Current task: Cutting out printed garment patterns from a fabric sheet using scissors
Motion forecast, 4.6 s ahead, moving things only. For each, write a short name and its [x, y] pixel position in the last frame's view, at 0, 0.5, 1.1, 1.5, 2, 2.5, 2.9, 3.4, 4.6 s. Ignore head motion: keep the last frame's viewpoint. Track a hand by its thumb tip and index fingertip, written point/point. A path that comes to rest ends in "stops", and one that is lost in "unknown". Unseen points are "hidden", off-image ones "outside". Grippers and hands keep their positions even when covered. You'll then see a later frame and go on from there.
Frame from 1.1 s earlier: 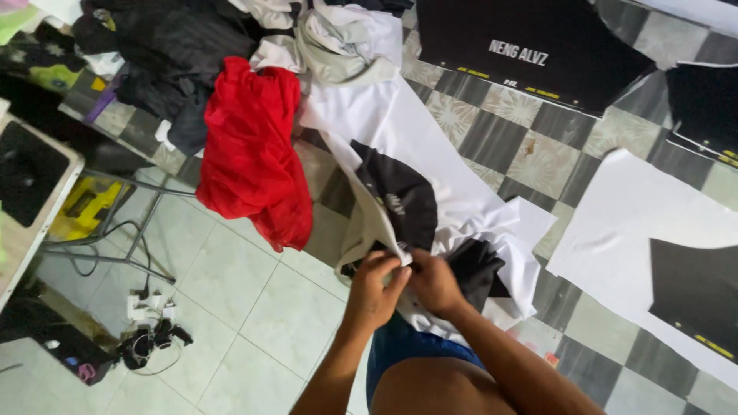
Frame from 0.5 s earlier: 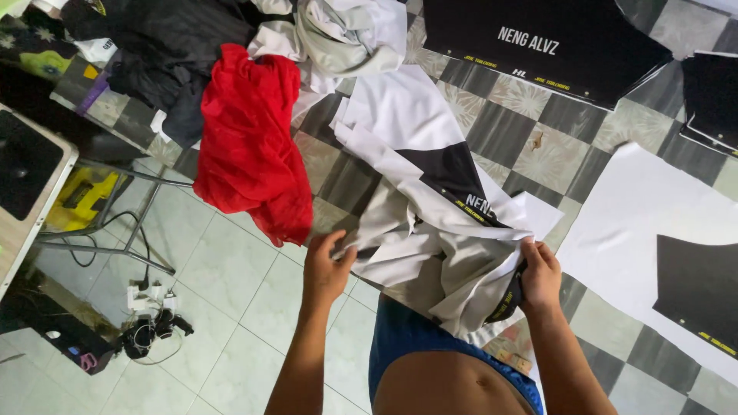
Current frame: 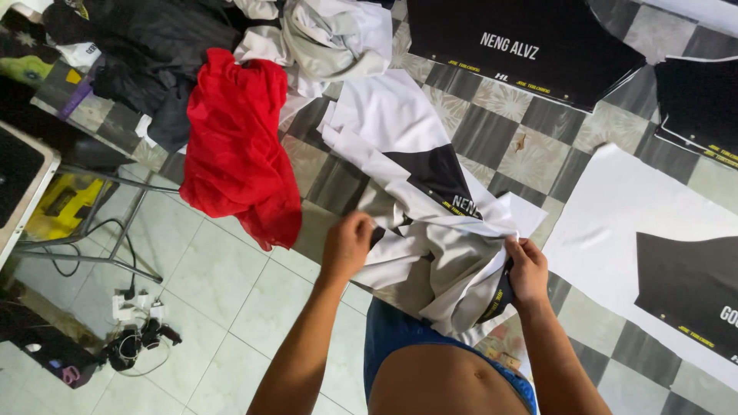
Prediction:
black and white sleeve fabric printed RYO: [421, 173] [424, 171] [517, 204] [512, 198] [509, 202] [465, 189] [445, 185] [341, 160] [369, 170]
black sleeve print on white fabric: [386, 248] [366, 236] [354, 230] [346, 213] [343, 211] [368, 269] stops
crumpled black and white sleeve fabric: [473, 282] [484, 279] [539, 298] [538, 298] [531, 296] [505, 290] [511, 284] [506, 293] [533, 291]
left hand: [368, 221]/[367, 222] [317, 203]/[321, 207] [328, 227]/[321, 215] [265, 160]/[265, 155] [279, 204]/[283, 208] [456, 279]/[465, 252] [427, 213]/[440, 195] [276, 124]/[283, 109] [339, 189]/[324, 143]
right hand: [508, 238]/[504, 247] [543, 239]/[533, 242] [636, 266]/[626, 288] [621, 266]/[617, 291] [603, 259]/[608, 279] [503, 292]/[503, 296] [528, 297]/[529, 293] [530, 306]/[526, 294] [423, 289]/[430, 255]

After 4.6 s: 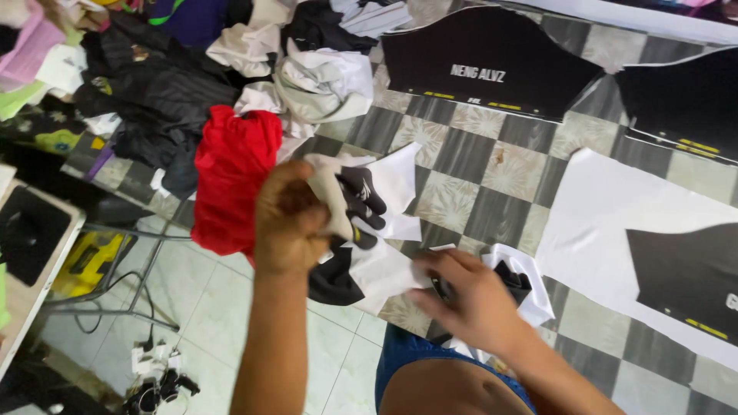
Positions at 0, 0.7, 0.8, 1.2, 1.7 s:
black and white sleeve fabric printed RYO: [363, 198] [375, 225] [354, 217] [334, 193] [334, 193]
crumpled black and white sleeve fabric: [507, 286] [507, 286] [507, 286] [480, 288] [341, 221]
left hand: [323, 212]/[305, 174] [325, 231]/[310, 178] [287, 217]/[270, 168] [379, 243]/[365, 220] [325, 213]/[309, 206]
right hand: [409, 297]/[414, 265] [390, 302]/[382, 295] [402, 296]/[396, 282] [479, 266]/[481, 268] [590, 344]/[586, 339]

